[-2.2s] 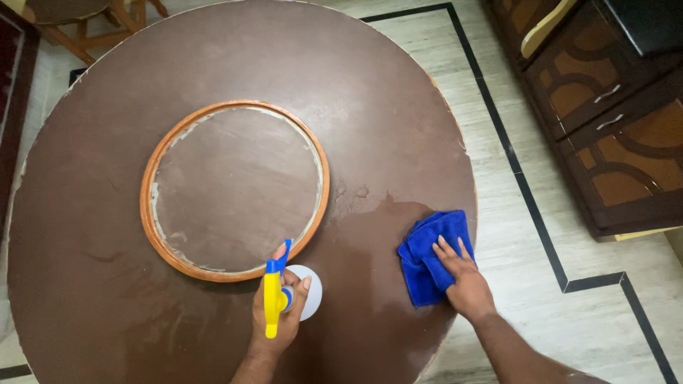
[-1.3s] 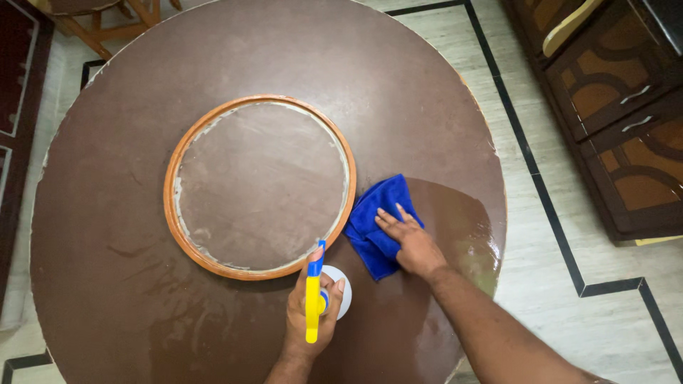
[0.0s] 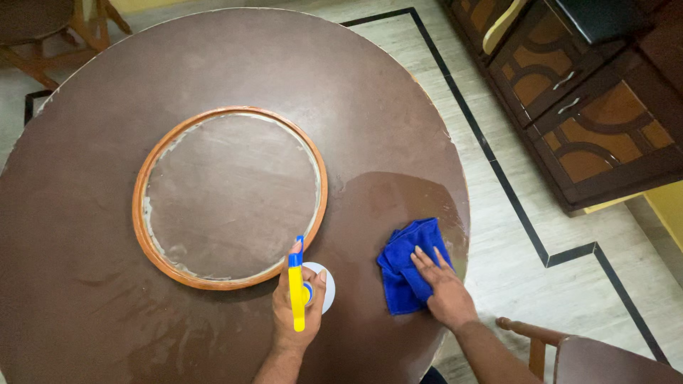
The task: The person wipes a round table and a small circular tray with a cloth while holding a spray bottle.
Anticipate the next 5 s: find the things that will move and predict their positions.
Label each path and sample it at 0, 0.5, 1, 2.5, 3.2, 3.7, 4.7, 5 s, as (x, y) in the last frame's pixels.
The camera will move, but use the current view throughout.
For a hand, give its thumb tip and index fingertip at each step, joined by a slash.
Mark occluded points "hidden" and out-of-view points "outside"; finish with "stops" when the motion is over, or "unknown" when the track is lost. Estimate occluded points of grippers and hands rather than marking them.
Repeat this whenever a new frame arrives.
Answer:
blue cloth: (414, 265) (426, 238) (415, 208) (414, 238) (438, 199) (424, 177) (363, 178) (348, 184)
spray bottle with yellow and blue head: (306, 290) (303, 291) (301, 284) (375, 264) (378, 283) (373, 285) (347, 293) (338, 283)
left hand: (322, 276)/(297, 244) (318, 278)/(294, 245) (318, 273)/(291, 243) (389, 249)/(377, 218) (403, 273)/(397, 236) (397, 271)/(385, 236) (358, 274)/(333, 254) (344, 267)/(314, 241)
right hand: (440, 294)/(412, 252) (447, 260)/(426, 226) (431, 228)/(412, 196) (444, 266)/(411, 230) (463, 222)/(439, 188) (443, 194)/(422, 166) (384, 196)/(355, 170) (372, 203)/(340, 179)

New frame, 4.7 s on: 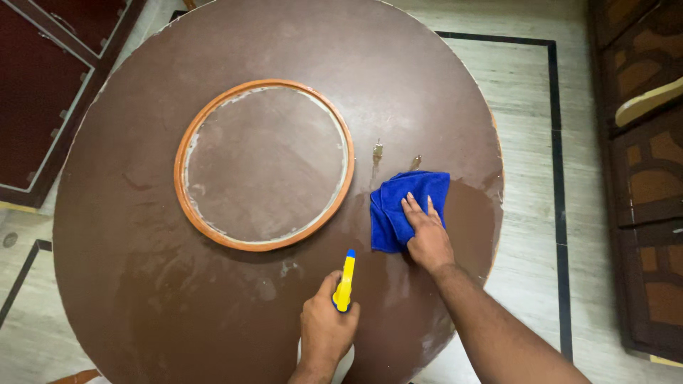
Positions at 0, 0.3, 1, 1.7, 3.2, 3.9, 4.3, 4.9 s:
blue cloth: (408, 210) (390, 210) (387, 260) (443, 294) (429, 208) (367, 215) (364, 239) (378, 209)
spray bottle with yellow and blue head: (335, 315) (328, 303) (324, 273) (331, 277) (319, 283) (309, 278) (308, 276) (274, 313)
left hand: (354, 302)/(341, 271) (341, 291)/(326, 253) (334, 262)/(318, 228) (345, 271)/(334, 237) (335, 277)/(321, 244) (324, 271)/(308, 236) (322, 267)/(304, 231) (291, 277)/(273, 249)
right hand: (420, 237)/(403, 199) (405, 239)/(384, 202) (406, 297)/(385, 254) (459, 338)/(450, 286) (442, 235)/(427, 196) (388, 239)/(359, 210) (383, 261)/(363, 237) (395, 207)/(390, 203)

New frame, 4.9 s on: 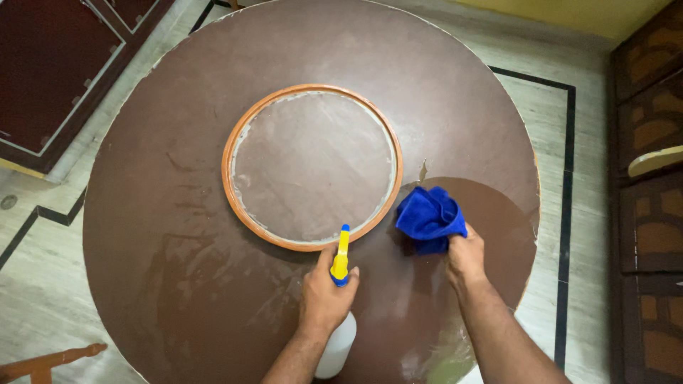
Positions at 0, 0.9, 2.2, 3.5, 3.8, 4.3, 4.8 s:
blue cloth: (430, 219) (412, 157) (310, 196) (306, 186) (313, 207) (363, 170) (344, 163)
spray bottle with yellow and blue head: (337, 304) (306, 295) (246, 247) (248, 253) (244, 251) (248, 253) (251, 257)
round tray with orange wooden rim: (312, 167) (312, 167) (312, 156) (316, 155) (312, 154) (315, 154) (321, 160)
left hand: (357, 271)/(340, 242) (318, 263)/(307, 243) (255, 231)/(242, 230) (261, 237)/(237, 217) (257, 236)/(233, 216) (259, 237)/(244, 233) (265, 242)/(243, 222)
right hand: (448, 219)/(442, 215) (422, 147)/(417, 142) (336, 233)/(302, 210) (334, 215)/(301, 201) (344, 236)/(314, 223) (386, 197)/(362, 181) (364, 190)/(339, 171)

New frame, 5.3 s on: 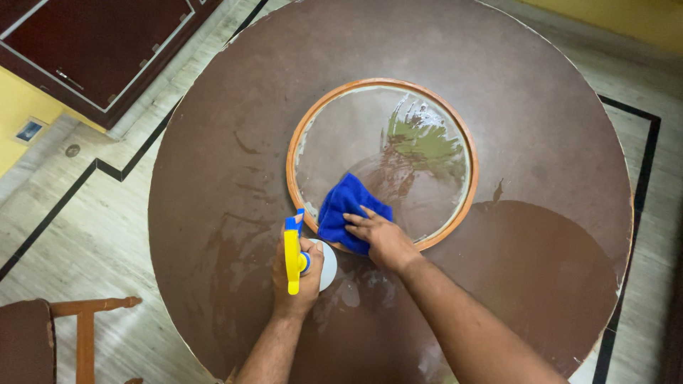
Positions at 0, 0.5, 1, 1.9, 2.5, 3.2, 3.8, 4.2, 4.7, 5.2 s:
blue cloth: (352, 213) (401, 216) (429, 178) (355, 221) (425, 200) (376, 185) (369, 227) (415, 206) (407, 180) (335, 191)
right hand: (376, 245)/(347, 228) (428, 256)/(399, 230) (442, 210)/(421, 185) (382, 254)/(354, 238) (445, 233)/(422, 210) (396, 219)/(369, 196) (399, 263)/(367, 242) (436, 241)/(412, 212) (423, 212)/(402, 182) (355, 219)/(325, 199)

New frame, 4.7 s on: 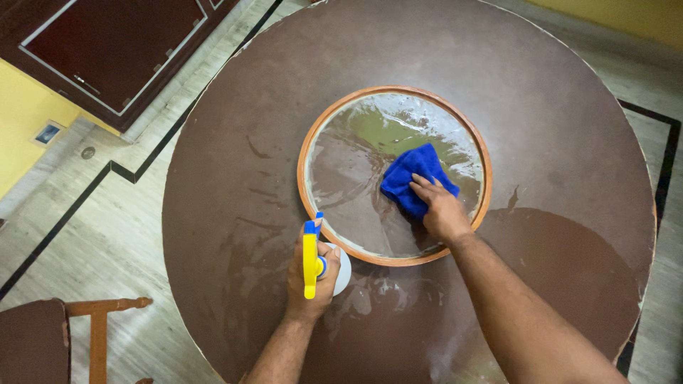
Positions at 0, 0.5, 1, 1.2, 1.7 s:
blue cloth: (417, 181) (346, 193) (356, 224) (379, 230) (393, 225)
right hand: (434, 213)/(412, 184) (366, 221)/(337, 201) (382, 260)/(353, 239) (404, 270)/(377, 244) (408, 241)/(398, 227)

